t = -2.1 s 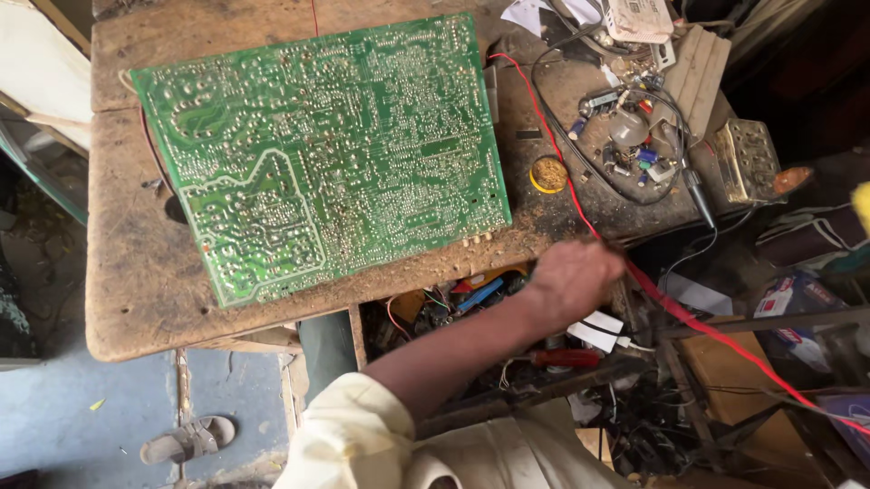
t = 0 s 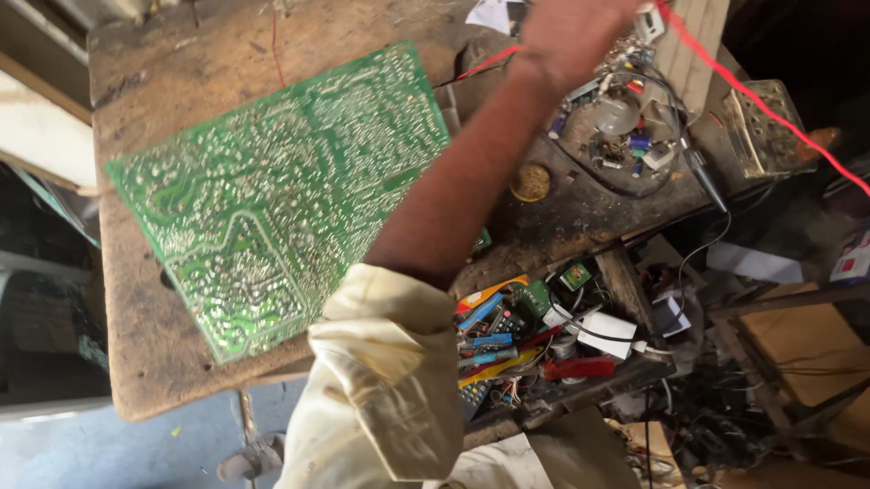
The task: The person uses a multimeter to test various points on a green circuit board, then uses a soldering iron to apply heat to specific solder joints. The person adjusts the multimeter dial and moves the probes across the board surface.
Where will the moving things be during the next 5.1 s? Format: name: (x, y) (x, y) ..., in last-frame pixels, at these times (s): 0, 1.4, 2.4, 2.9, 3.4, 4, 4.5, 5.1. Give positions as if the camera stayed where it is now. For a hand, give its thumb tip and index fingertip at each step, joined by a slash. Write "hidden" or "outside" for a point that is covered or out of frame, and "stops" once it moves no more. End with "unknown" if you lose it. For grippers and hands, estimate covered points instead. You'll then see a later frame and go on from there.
red test lead with probe: hidden hidden hidden (710, 201) (530, 464) (500, 455) (509, 445) (513, 437)

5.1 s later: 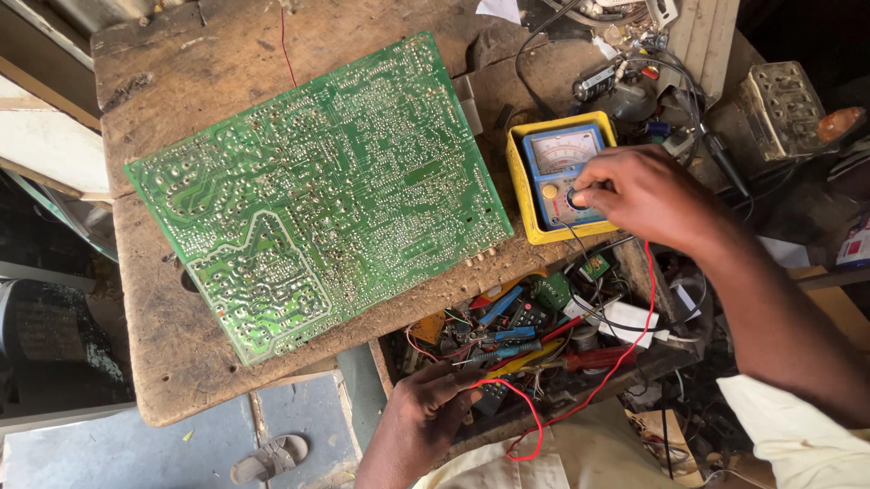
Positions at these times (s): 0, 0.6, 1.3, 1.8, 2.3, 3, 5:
red test lead with probe: (527, 403) (497, 382) (570, 395) (537, 308) (587, 305) (548, 295) hidden
black test lead wire: (595, 285) (595, 285) (595, 285) (493, 361) (367, 406) (356, 391) (331, 262)
left hand: (477, 400)/(486, 372) (420, 421)/(421, 385) (492, 429)/(498, 401) (477, 388)/(461, 318) (303, 363)/(301, 328) (282, 327)/(277, 311) (157, 179)/(163, 177)
right hand: (578, 196)/(581, 188) (734, 366)/(725, 359) (712, 386)/(720, 385) (533, 427)/(511, 404) (445, 362)/(442, 341) (499, 337)/(476, 327) unknown

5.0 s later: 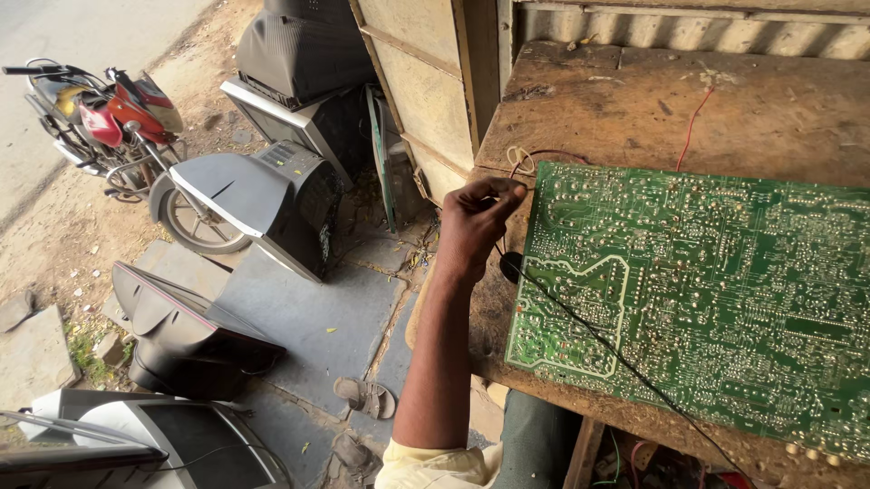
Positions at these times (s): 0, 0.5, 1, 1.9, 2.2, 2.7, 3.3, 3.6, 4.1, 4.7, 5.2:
black test lead wire: (609, 348) (610, 350) (605, 360) (573, 363) (567, 366) (555, 361) (554, 358) (557, 359) (549, 354) (532, 349) (526, 350)
left hand: (522, 191)/(522, 190) (537, 205)/(534, 204) (531, 207)/(529, 206) (529, 205)/(522, 202) (526, 206)/(521, 203) (523, 207)/(522, 201) (522, 203)/(522, 199) (524, 203)/(523, 201) (516, 204)/(516, 205) (508, 204)/(502, 200) (503, 204)/(498, 202)

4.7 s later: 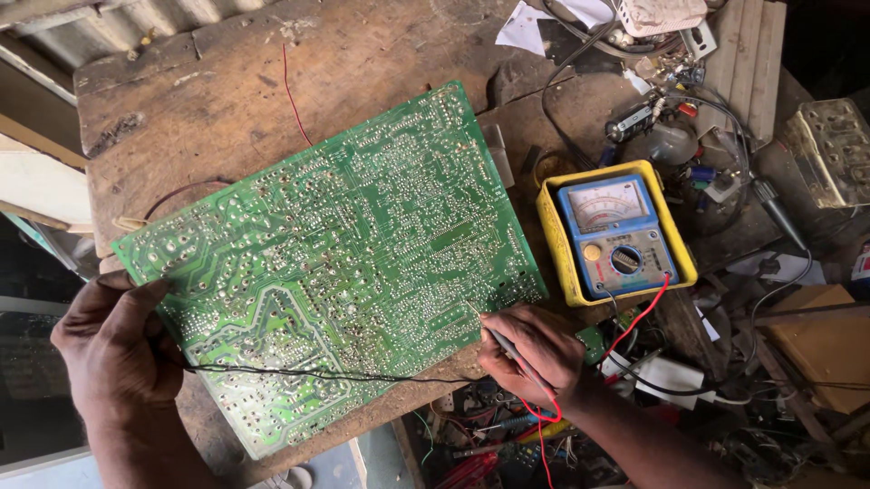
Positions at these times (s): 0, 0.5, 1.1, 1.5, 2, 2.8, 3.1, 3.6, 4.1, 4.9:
red test lead with probe: (533, 374) (537, 384) (558, 384) (666, 317) (642, 315) (655, 314) (610, 307) (613, 301) (555, 385) (529, 370)
right hand: (491, 336)/(490, 314) (490, 335)/(491, 317) (509, 334)/(505, 320) (624, 268)/(642, 250) (624, 253)/(646, 259) (627, 255)/(645, 258) (614, 256)/(643, 259) (624, 246)/(646, 258) (513, 335)/(520, 324) (473, 319)/(474, 316)

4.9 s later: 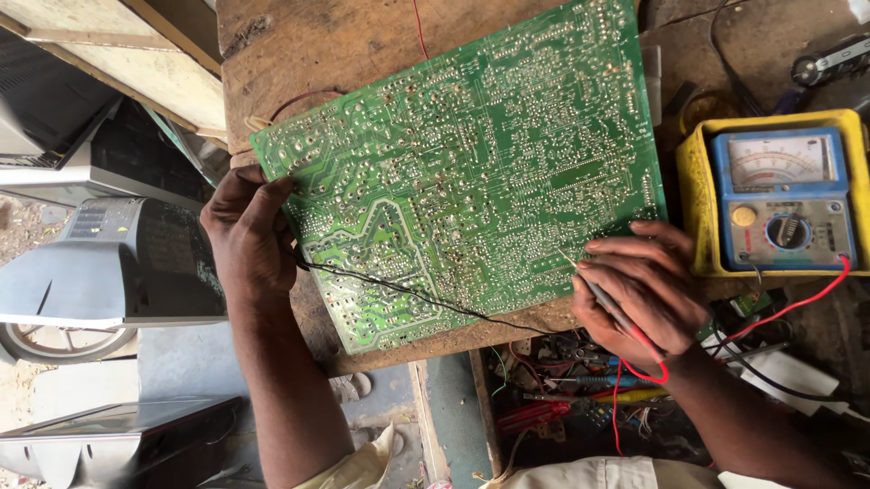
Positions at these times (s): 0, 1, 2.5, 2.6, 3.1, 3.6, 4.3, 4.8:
right hand: (578, 267)/(582, 263) (575, 272)/(582, 271) (579, 273)/(588, 267) (580, 273)/(590, 266) (581, 272)/(588, 266) (589, 267)/(598, 260) stops

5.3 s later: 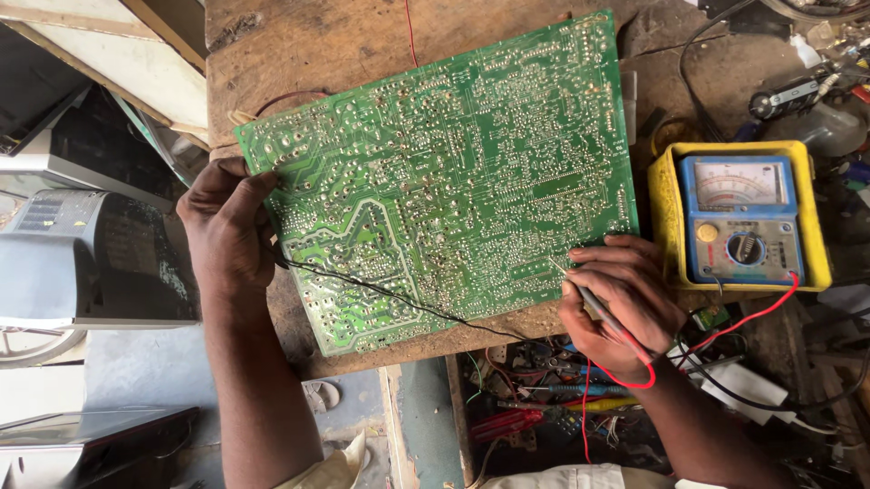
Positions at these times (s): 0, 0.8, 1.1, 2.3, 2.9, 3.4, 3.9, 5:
right hand: (570, 275)/(577, 272) (567, 277)/(575, 273) (567, 277)/(572, 274) (563, 277)/(570, 273) (562, 277)/(569, 273) (561, 278)/(569, 274) (559, 280)/(564, 274) (555, 279)/(559, 274)

